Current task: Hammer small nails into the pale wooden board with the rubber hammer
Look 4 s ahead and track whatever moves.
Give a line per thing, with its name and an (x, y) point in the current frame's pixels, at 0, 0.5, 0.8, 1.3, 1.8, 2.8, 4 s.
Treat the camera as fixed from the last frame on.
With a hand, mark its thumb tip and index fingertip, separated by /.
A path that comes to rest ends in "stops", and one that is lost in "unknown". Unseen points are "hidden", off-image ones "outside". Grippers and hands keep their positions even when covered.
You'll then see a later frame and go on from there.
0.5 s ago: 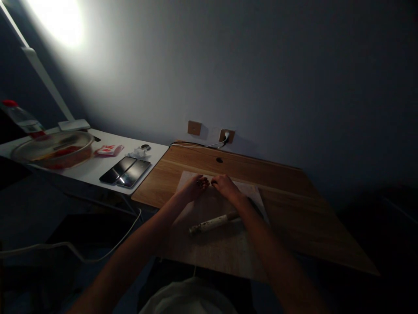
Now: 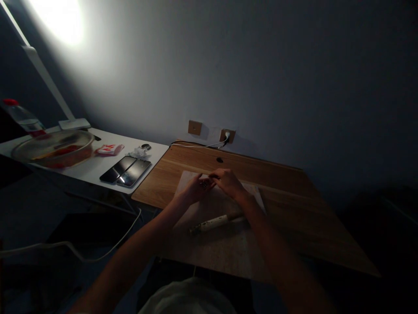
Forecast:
rubber hammer with black head: (224, 219) (224, 219) (224, 219) (224, 219) (210, 212) (199, 206) (239, 222)
pale wooden board: (217, 219) (217, 219) (217, 219) (217, 219) (204, 215) (195, 212) (230, 224)
bunch of small nails: hidden hidden hidden (216, 197) (202, 192) (190, 185) (217, 194)
right hand: (211, 179)/(205, 179) (212, 179)/(209, 177) (238, 189)/(234, 187) (275, 234)/(273, 227) (255, 231)/(254, 224) (242, 224)/(243, 216) (232, 240)/(230, 232)

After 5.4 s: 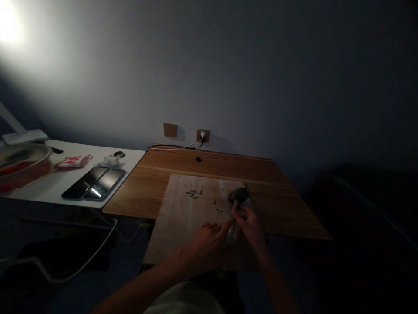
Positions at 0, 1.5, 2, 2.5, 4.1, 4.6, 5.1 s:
rubber hammer with black head: (232, 223) (242, 224) (246, 223) (246, 223) hidden hidden (242, 216)
small nail: (219, 210) hidden hidden hidden (233, 189) hidden hidden
left hand: (228, 248)/(233, 224) (224, 197)/(227, 196) (227, 192)/(231, 190) (228, 188)/(230, 186) (230, 189)/(233, 184) stops
right hand: (231, 209)/(234, 210) (239, 203)/(237, 210) (249, 197)/(242, 203) (242, 195)/(241, 201) unknown

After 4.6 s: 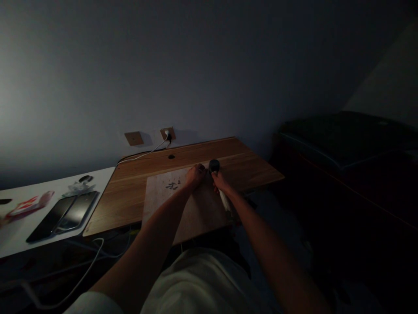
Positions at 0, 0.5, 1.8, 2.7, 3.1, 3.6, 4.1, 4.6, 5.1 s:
rubber hammer with black head: hidden (220, 189) (221, 188) (218, 183) (215, 179) (212, 181) stops

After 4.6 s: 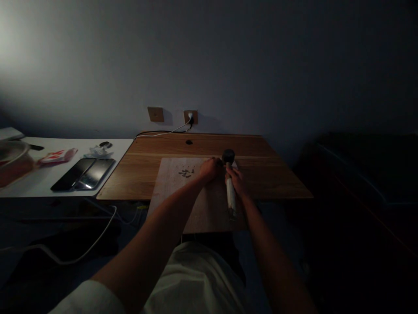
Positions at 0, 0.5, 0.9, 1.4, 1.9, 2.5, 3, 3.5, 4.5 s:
rubber hammer with black head: (229, 181) (231, 181) (239, 181) (248, 190) (244, 181) (240, 182) (242, 185) stops
left hand: (222, 167)/(221, 165) (222, 166)/(221, 165) (221, 165)/(221, 163) (220, 167)/(220, 164) (220, 167)/(221, 165) (220, 167)/(221, 165) (215, 167)/(215, 165) (212, 178)/(215, 174) (212, 167)/(216, 164)
right hand: (227, 166)/(224, 168) (228, 165)/(225, 168) (235, 164)/(231, 166) (234, 179)/(240, 179) (231, 169)/(237, 173) (228, 171)/(232, 175) (230, 172)/(235, 177) stops

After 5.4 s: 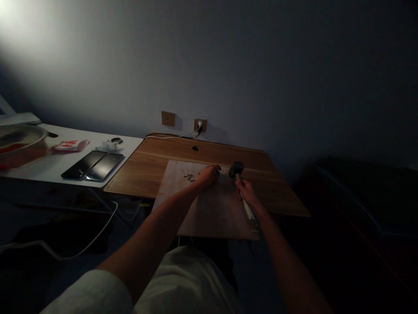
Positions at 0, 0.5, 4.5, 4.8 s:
rubber hammer with black head: (243, 193) (236, 191) (233, 197) (230, 190)
right hand: (233, 179)/(237, 185) (226, 177)/(229, 183) (223, 181)/(224, 187) (220, 177)/(222, 182)

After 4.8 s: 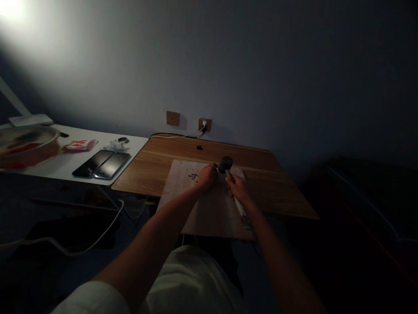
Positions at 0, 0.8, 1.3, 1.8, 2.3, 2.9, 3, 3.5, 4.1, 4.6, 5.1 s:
rubber hammer with black head: (234, 189) (231, 188) (234, 201) (234, 201) (234, 201) (233, 202) (234, 202) (228, 188) (225, 187) (226, 200) (226, 203)
small nail: hidden hidden hidden hidden (214, 168) (211, 168) (210, 168) (210, 167) (209, 167) (206, 171) (204, 175)
left hand: (214, 172)/(217, 169) (215, 173)/(217, 168) (201, 180)/(201, 176) (205, 175)/(210, 172) (207, 170)/(214, 170) (207, 173)/(213, 166) (207, 173)/(211, 166) (207, 172)/(210, 166) (207, 170)/(209, 165) (201, 168)/(205, 162) (188, 176)/(188, 175)
right hand: (224, 177)/(226, 182) (223, 177)/(224, 181) (225, 189)/(227, 193) (225, 188)/(227, 193) (225, 187)/(228, 192) (225, 187)/(227, 192) (225, 187)/(228, 192) (218, 177)/(221, 181) (215, 176)/(217, 179) (216, 186)/(217, 190) (217, 189)/(219, 193)

